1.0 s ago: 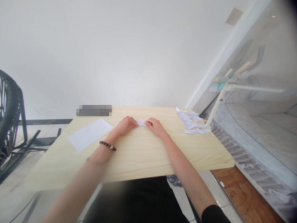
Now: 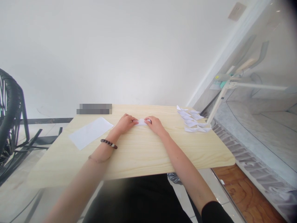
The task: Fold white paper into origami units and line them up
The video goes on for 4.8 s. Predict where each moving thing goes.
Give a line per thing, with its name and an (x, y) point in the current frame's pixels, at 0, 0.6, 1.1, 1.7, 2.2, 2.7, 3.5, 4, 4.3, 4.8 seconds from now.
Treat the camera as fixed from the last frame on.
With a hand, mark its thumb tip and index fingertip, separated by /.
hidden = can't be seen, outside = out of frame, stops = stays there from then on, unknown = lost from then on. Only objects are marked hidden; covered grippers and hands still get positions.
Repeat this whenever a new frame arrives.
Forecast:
folded white origami paper: (142, 122) (143, 123) (143, 123) (141, 121) (141, 121) (141, 121) (142, 119) (142, 121) (142, 121) (135, 117)
left hand: (138, 122)/(138, 122) (138, 124)/(142, 125) (140, 124)/(141, 124) (139, 123)/(141, 122) (139, 121)/(141, 122) (140, 121)/(141, 121) (136, 118)/(136, 119) (141, 121)/(142, 121) (141, 121)/(141, 121) (132, 116)/(133, 117)
right hand: (146, 121)/(144, 121) (146, 122)/(145, 120) (145, 125)/(144, 123) (145, 122)/(143, 122) (143, 122)/(142, 121) (143, 121)/(142, 121) (149, 118)/(147, 119) (144, 120)/(143, 121) (145, 120)/(143, 121) (154, 116)/(151, 117)

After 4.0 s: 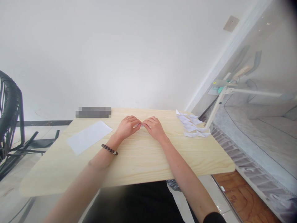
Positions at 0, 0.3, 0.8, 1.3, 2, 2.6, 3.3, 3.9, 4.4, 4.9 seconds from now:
folded white origami paper: (142, 125) (142, 125) (135, 121) (141, 125) (142, 125) (142, 126) (139, 123) (144, 122) (143, 123) (143, 119)
left hand: (141, 125)/(142, 125) (140, 125)/(141, 125) (132, 120)/(133, 121) (136, 123)/(137, 124) (135, 124)/(136, 124) (140, 125)/(141, 124) (135, 121)/(135, 122) (141, 126)/(143, 123) (139, 123)/(140, 122) (139, 122)/(140, 121)
right hand: (144, 124)/(142, 125) (145, 124)/(143, 126) (154, 120)/(151, 121) (149, 121)/(146, 122) (149, 122)/(147, 124) (145, 124)/(143, 127) (152, 122)/(149, 124) (149, 121)/(149, 118) (147, 122)/(146, 122) (149, 120)/(148, 117)

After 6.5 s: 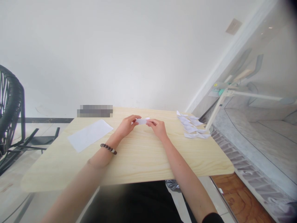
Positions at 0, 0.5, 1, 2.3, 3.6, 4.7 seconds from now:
folded white origami paper: (142, 121) (143, 121) (139, 127) (136, 132) (135, 132) (141, 125)
left hand: (138, 123)/(141, 119) (139, 122)/(141, 118) (142, 123)/(143, 125) (143, 127)/(142, 128) (142, 128)/(142, 130) (140, 125)/(140, 121)
right hand: (148, 123)/(146, 121) (149, 122)/(149, 116) (146, 124)/(144, 123) (146, 127)/(145, 129) (144, 130)/(143, 133) (150, 124)/(148, 126)

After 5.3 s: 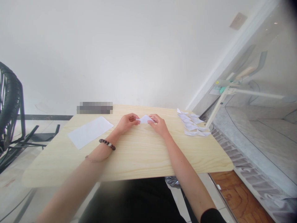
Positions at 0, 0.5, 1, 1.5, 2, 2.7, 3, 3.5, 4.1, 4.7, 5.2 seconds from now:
left hand: (140, 122)/(139, 120) (140, 123)/(142, 122) (141, 121)/(142, 121) (141, 122)/(143, 121) (142, 122)/(143, 122) (141, 121)/(140, 121) (141, 121)/(141, 120) (138, 118)/(137, 117) (139, 120)/(138, 120) (139, 124)/(139, 125) (139, 123)/(138, 128)
right hand: (149, 121)/(149, 118) (149, 123)/(146, 121) (146, 124)/(145, 123) (147, 122)/(145, 121) (145, 123)/(144, 122) (146, 122)/(145, 121) (146, 122)/(145, 119) (149, 119)/(146, 122) (150, 119)/(147, 122) (149, 119)/(147, 122) (151, 117)/(149, 121)

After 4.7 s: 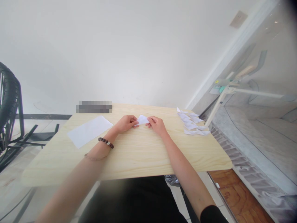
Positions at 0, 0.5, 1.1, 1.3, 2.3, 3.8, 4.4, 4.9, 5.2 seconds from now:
left hand: (139, 123)/(138, 124) (139, 122)/(138, 127) (141, 122)/(142, 130) (141, 122)/(141, 129) (142, 122)/(141, 129) (141, 123)/(143, 125) (143, 125)/(143, 127) (141, 119)/(140, 119) (140, 119)/(140, 119)
right hand: (149, 119)/(146, 121) (151, 116)/(149, 120) (150, 117)/(148, 123) (149, 118)/(147, 123) (145, 121)/(145, 126) (148, 119)/(148, 123) (150, 117)/(151, 126) (145, 123)/(144, 124) (145, 124)/(144, 124)

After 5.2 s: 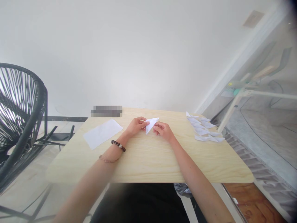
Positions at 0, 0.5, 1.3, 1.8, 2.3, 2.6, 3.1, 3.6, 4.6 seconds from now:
folded white origami paper: (151, 124) (153, 126) (149, 130) (148, 128) (147, 129) (148, 129) (148, 129) (150, 126) (149, 125)
left hand: (149, 123)/(148, 123) (150, 123)/(153, 122) (151, 121)/(150, 128) (149, 123)/(151, 123) (150, 123)/(151, 123) (150, 123)/(151, 123) (150, 122)/(150, 124) (150, 124)/(152, 125) (151, 129)/(152, 128)

